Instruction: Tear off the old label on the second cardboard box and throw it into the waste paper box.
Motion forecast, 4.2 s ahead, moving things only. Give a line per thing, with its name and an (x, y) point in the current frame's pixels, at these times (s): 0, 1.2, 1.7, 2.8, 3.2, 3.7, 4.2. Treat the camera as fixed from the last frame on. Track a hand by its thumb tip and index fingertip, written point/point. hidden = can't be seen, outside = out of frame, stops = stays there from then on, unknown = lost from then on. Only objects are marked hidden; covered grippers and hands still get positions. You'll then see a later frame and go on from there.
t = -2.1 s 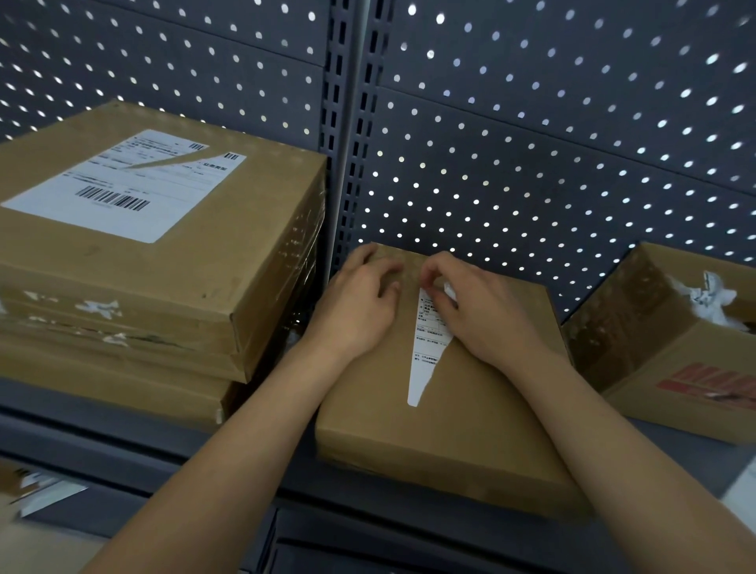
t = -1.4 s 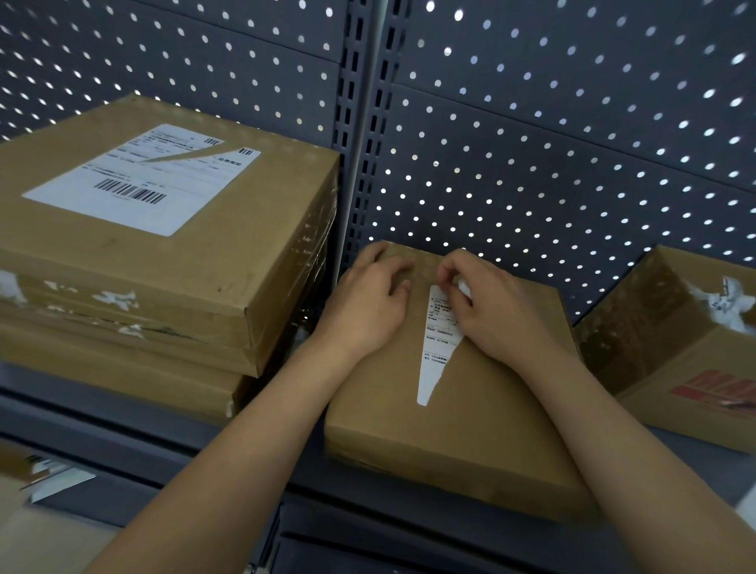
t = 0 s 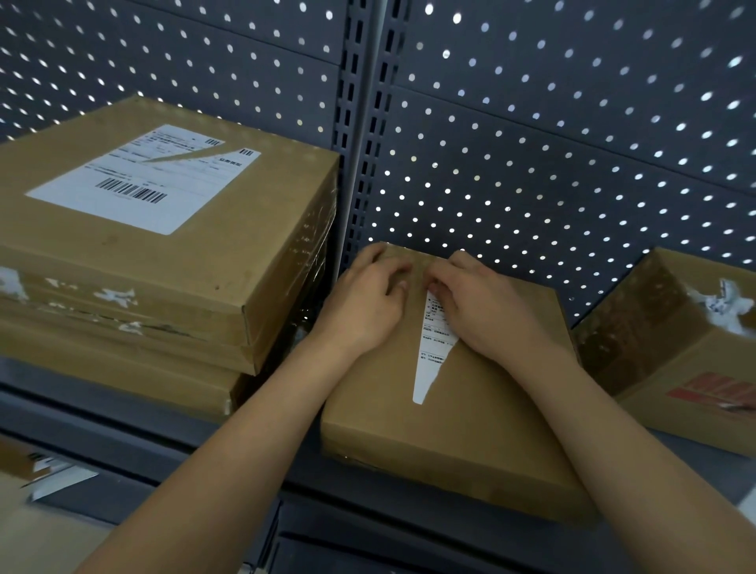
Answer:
right hand: (431, 279)/(428, 282) (436, 278)/(428, 273) (433, 281)/(427, 286) (430, 271)/(439, 270) (440, 275)/(430, 263) (429, 280)/(428, 282) (432, 276)/(437, 277)

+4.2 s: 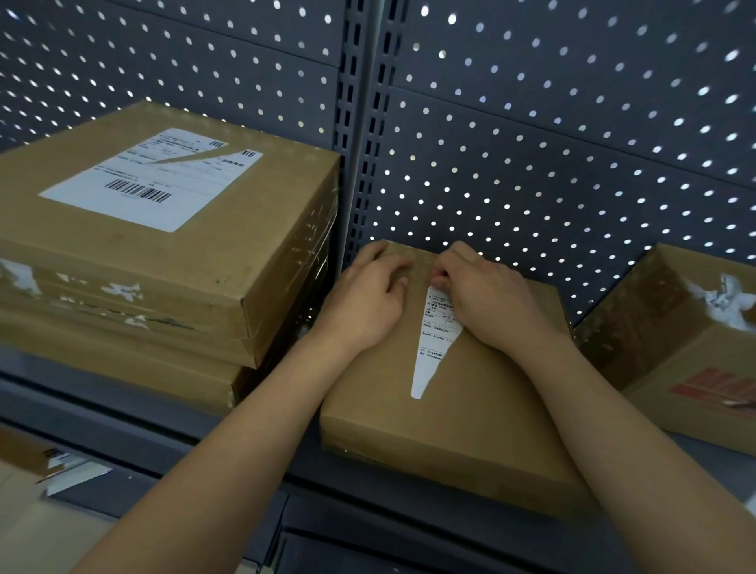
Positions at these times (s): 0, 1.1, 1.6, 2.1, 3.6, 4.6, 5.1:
torn old white shipping label: (436, 335) (436, 335) (438, 333) (444, 335) (562, 305) (645, 376) (709, 409)
left hand: (404, 274)/(412, 251) (405, 274)/(412, 253) (406, 274)/(413, 254) (408, 277)/(417, 257) (421, 287)/(421, 268) (530, 344)/(535, 313) (547, 358)/(548, 334)
right hand: (432, 274)/(437, 274) (444, 282)/(442, 289) (454, 276)/(452, 285) (470, 273)/(466, 284) (568, 279)/(569, 223) (655, 343)/(657, 317) (725, 359)/outside

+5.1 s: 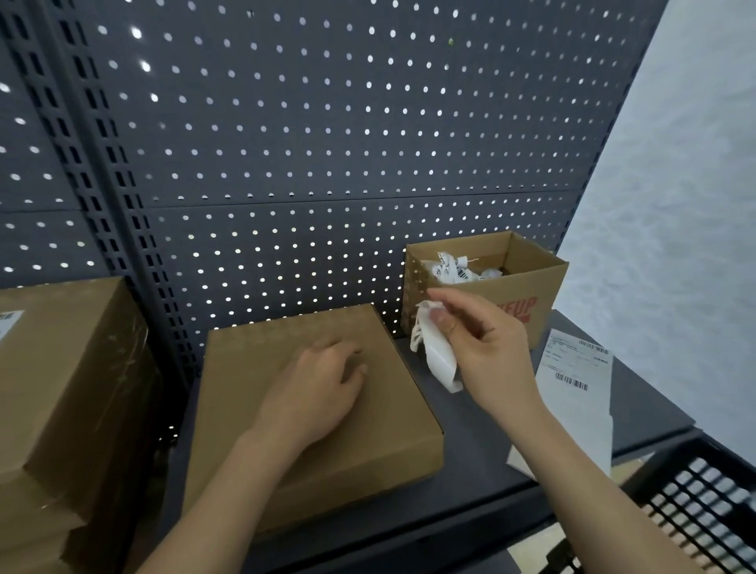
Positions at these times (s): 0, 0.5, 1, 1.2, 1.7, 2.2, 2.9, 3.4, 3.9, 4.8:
torn old white shipping label: (436, 346) (438, 336) (442, 309) (448, 311) (482, 249) (458, 256) (445, 272) (451, 268) stops
left hand: (362, 361)/(361, 342) (365, 363)/(365, 349) (366, 362)/(366, 348) (368, 357)/(367, 349) (370, 341)/(373, 345) (367, 341)/(372, 341) (382, 355)/(374, 344) (391, 367)/(373, 348) (391, 367)/(374, 350) (505, 414)/(510, 401)
right hand: (436, 310)/(434, 279) (451, 295)/(438, 302) (450, 276)/(446, 266) (441, 284)/(445, 274) (490, 226)/(489, 230) (474, 229)/(463, 245) (453, 269)/(450, 271) (462, 263)/(458, 269) (469, 257)/(478, 269) (578, 440)/(608, 443)

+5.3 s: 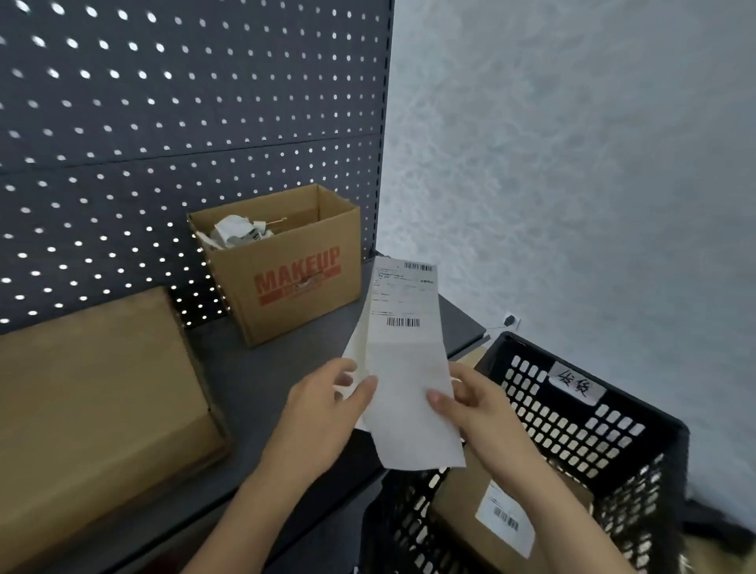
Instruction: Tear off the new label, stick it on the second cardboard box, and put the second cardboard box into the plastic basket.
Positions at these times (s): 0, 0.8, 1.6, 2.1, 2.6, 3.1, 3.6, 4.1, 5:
new white barcode shipping label: (404, 301) (435, 326) (355, 368) (325, 383) (307, 402) (325, 368) (369, 361) (372, 348) (432, 287)
white label backing paper strip: (409, 367) (392, 378) (366, 414) (361, 419) (343, 446) (353, 405) (337, 400) (341, 408) (345, 398)
left hand: (373, 374)/(362, 361) (378, 378)/(376, 377) (348, 389)/(348, 402) (340, 398)/(353, 402) (332, 393)/(349, 395) (312, 406)/(316, 397) (289, 429)/(284, 420) (282, 443)/(278, 445) (275, 438)/(275, 445)
right hand: (428, 391)/(422, 369) (435, 379)/(431, 365) (347, 379)/(344, 378) (343, 383)/(333, 384) (346, 384)/(333, 390) (378, 344)/(372, 356) (423, 296)/(417, 305) (430, 275)/(421, 282) (498, 216)/(485, 219)

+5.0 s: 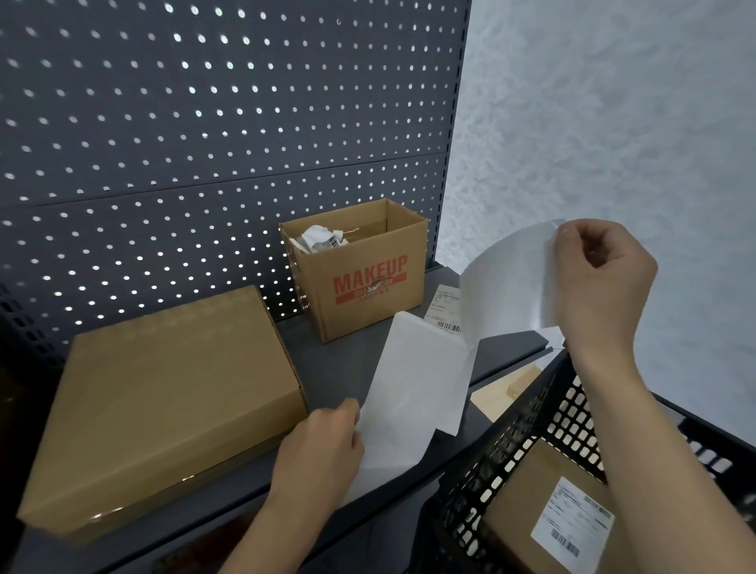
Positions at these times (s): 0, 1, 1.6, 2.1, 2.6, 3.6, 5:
new white barcode shipping label: (510, 284) (337, 334) (266, 360) (198, 352) (165, 336) (187, 347) (189, 356)
white label backing paper strip: (405, 396) (383, 477) stops
left hand: (350, 421)/(350, 426) (286, 313)/(330, 340) (205, 355)/(225, 359) (91, 365)/(110, 372) (91, 369)/(96, 350) (133, 391)/(101, 321) (146, 402)/(112, 329)
right hand: (570, 226)/(556, 229) (362, 306)/(357, 309) (231, 406)/(236, 366) (211, 342)/(200, 347) (186, 327)/(178, 325) (202, 357)/(201, 340) (206, 368)/(198, 351)

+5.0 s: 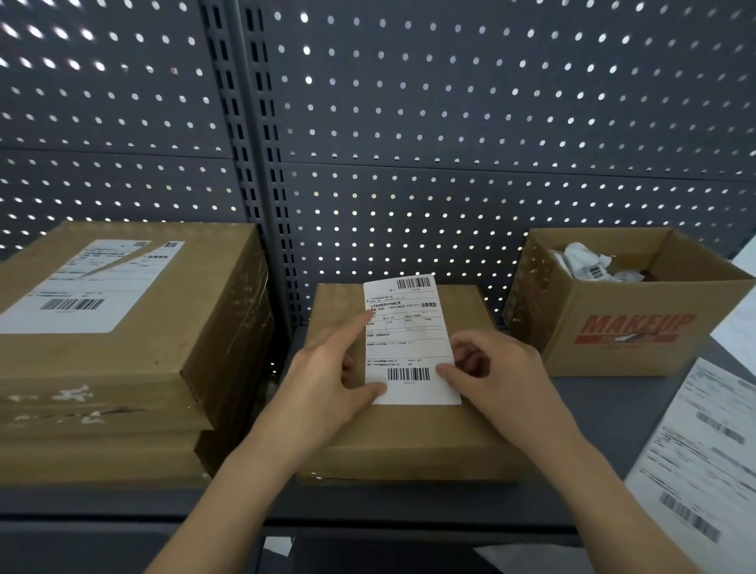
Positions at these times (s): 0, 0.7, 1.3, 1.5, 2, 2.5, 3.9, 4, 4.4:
left hand: (385, 383)/(376, 301) (413, 383)/(352, 312) (382, 370)/(345, 319) (380, 358)/(344, 310) (375, 370)/(345, 311) (393, 366)/(364, 295) (387, 284)/(361, 281) (397, 284)/(363, 280) (380, 285)/(363, 282)
right hand: (439, 369)/(440, 351) (417, 377)/(468, 301) (453, 365)/(472, 315) (427, 363)/(470, 311) (440, 380)/(484, 312) (435, 361)/(478, 293) (409, 280)/(443, 265) (400, 287)/(435, 271) (419, 288)/(446, 276)

